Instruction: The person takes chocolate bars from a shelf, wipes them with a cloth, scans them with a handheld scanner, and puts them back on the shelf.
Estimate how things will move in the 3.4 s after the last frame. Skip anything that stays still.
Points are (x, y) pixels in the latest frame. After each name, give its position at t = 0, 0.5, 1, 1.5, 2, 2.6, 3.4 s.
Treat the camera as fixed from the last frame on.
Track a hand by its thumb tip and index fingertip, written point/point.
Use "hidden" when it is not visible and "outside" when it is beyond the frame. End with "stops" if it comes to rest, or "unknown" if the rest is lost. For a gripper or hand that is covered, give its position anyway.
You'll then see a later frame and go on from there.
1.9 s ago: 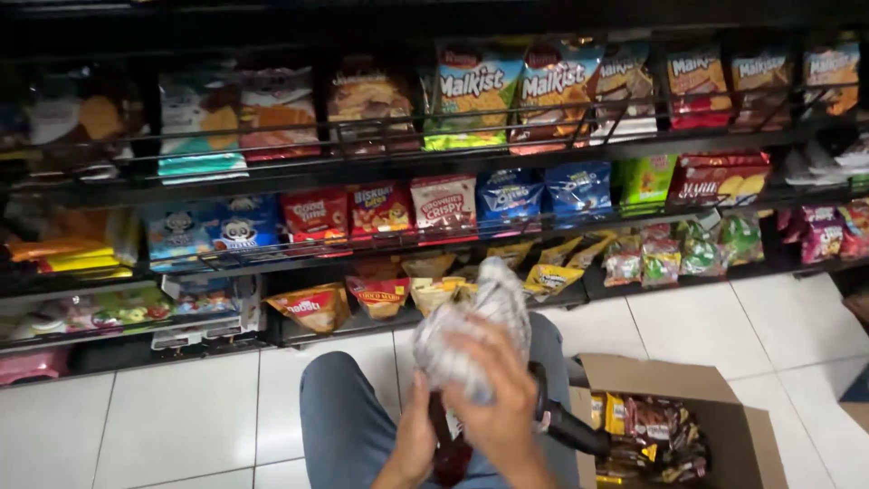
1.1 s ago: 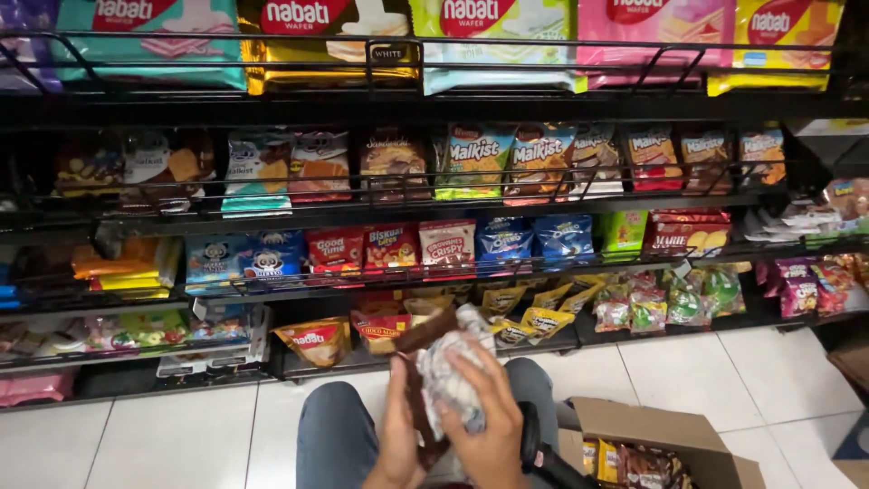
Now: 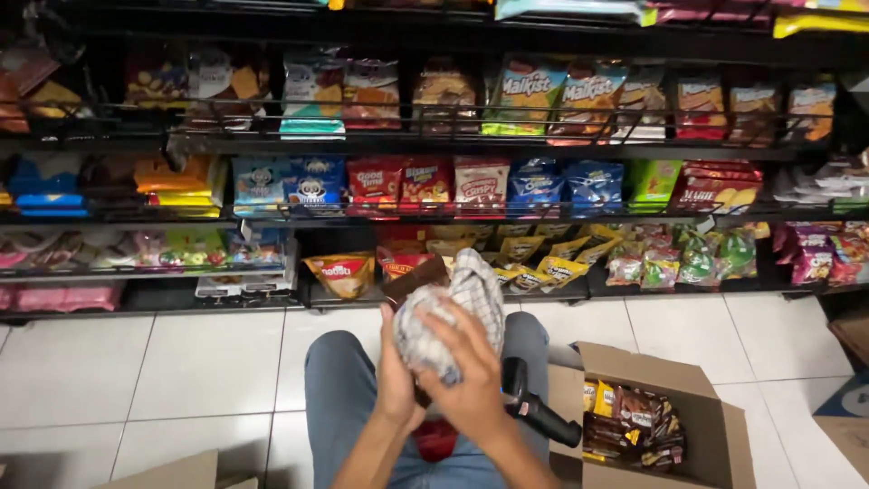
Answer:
checkered cloth: (448, 319) (435, 344) (459, 381) (453, 336) (440, 333) (443, 400) (502, 485)
black handheld barcode scanner: (530, 405) (530, 405) (530, 405) (530, 405) (530, 405) (530, 405) (523, 384)
brown Wafello wafer pack: (411, 310) (399, 314) (382, 329) (426, 374) (402, 327) (389, 345) (405, 317)
left hand: (379, 313)/(422, 290) (358, 315)/(418, 298) (383, 316)/(385, 306) (391, 342)/(439, 333) (382, 333)/(425, 321) (388, 336)/(394, 331) (360, 302)/(407, 288)
right hand: (424, 367)/(426, 317) (412, 395)/(406, 349) (454, 377)/(447, 339) (430, 369)/(431, 328) (414, 380)/(411, 336) (447, 372)/(447, 339) (515, 434)/(527, 397)

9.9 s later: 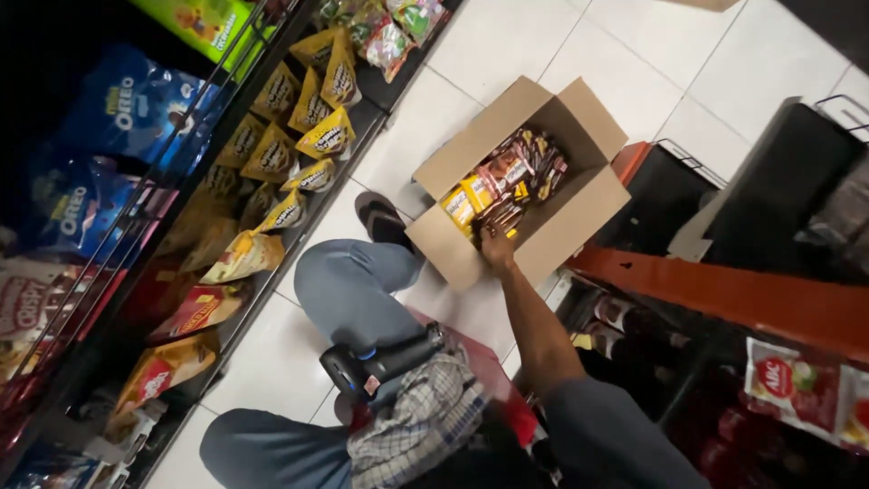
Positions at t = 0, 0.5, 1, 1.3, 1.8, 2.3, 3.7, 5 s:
checkered cloth: (418, 414) (418, 414) (418, 414) (418, 414) (445, 386) (410, 400) (332, 390) (303, 395)
brown Wafello wafer pack: (497, 217) (495, 216) (494, 211) (358, 308) outside outside outside outside
right hand: (483, 227)/(490, 220) (477, 229)/(489, 224) (509, 232)/(511, 213) (413, 365)/(392, 354) outside outside/(297, 487) outside outside

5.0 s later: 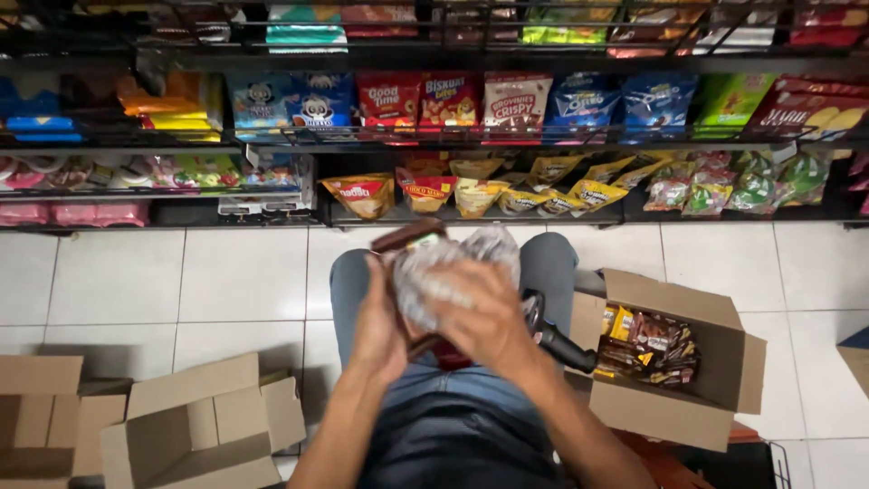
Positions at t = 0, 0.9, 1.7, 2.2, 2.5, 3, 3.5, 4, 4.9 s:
checkered cloth: (455, 272) (463, 280) (463, 281) (455, 291) (464, 297) (448, 253) (488, 295) (468, 344) (523, 389)
black handheld barcode scanner: (547, 336) (547, 336) (547, 336) (547, 336) (547, 336) hidden hidden hidden (544, 315)
brown Wafello wafer pack: (407, 272) (430, 304) (437, 330) (423, 264) (415, 264) (442, 301) (438, 296) (408, 243) (453, 245)
left hand: (371, 254)/(430, 256) (451, 287)/(456, 275) (417, 271)/(451, 296) (380, 250)/(434, 247) (369, 240)/(425, 234) (415, 273)/(443, 279) (420, 269)/(432, 264) (395, 228)/(417, 222) (443, 248)/(435, 230)
right hand: (441, 317)/(428, 299) (468, 314)/(464, 283) (463, 297)/(471, 275) (418, 345)/(413, 322) (441, 340)/(439, 319) (451, 271)/(450, 243) (484, 303)/(481, 269) (467, 346)/(472, 293) (531, 333)/(562, 290)

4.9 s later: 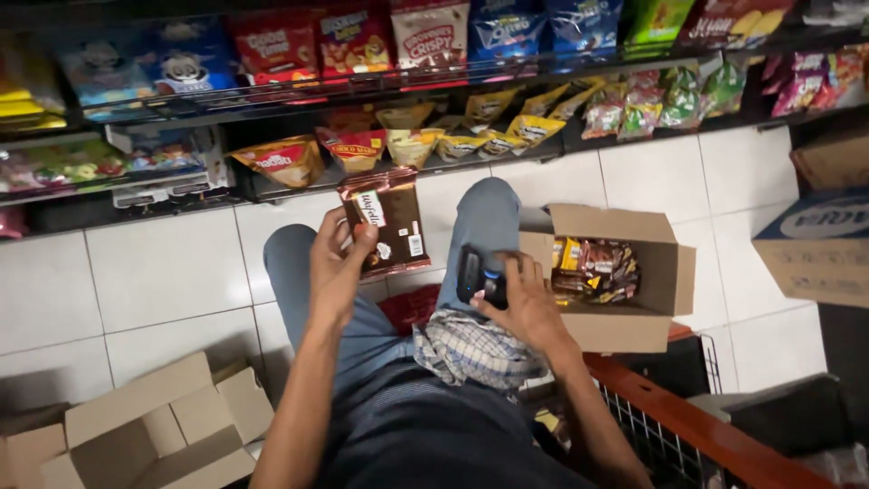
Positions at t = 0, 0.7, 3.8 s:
brown Wafello wafer pack: (384, 223) (353, 198) hidden
left hand: (373, 227)/(363, 209) (351, 222)/(343, 197) unknown
right hand: (474, 302)/(499, 255) (464, 276)/(461, 261) unknown

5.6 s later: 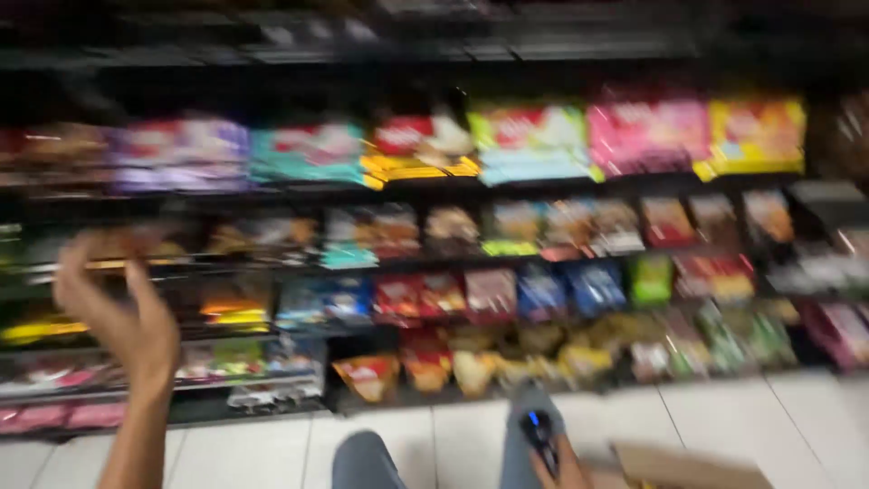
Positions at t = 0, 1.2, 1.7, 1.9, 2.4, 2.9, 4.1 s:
black handheld barcode scanner: hidden (569, 448) (586, 443) stops
brown Wafello wafer pack: hidden outside outside outside outside (696, 420) (472, 441)
left hand: (131, 274)/(88, 255) (384, 448)/(388, 440) (390, 440)/(394, 433) (392, 441)/(397, 433) (395, 440)/(401, 433) (430, 424)/(431, 419) (424, 441)/(475, 428)

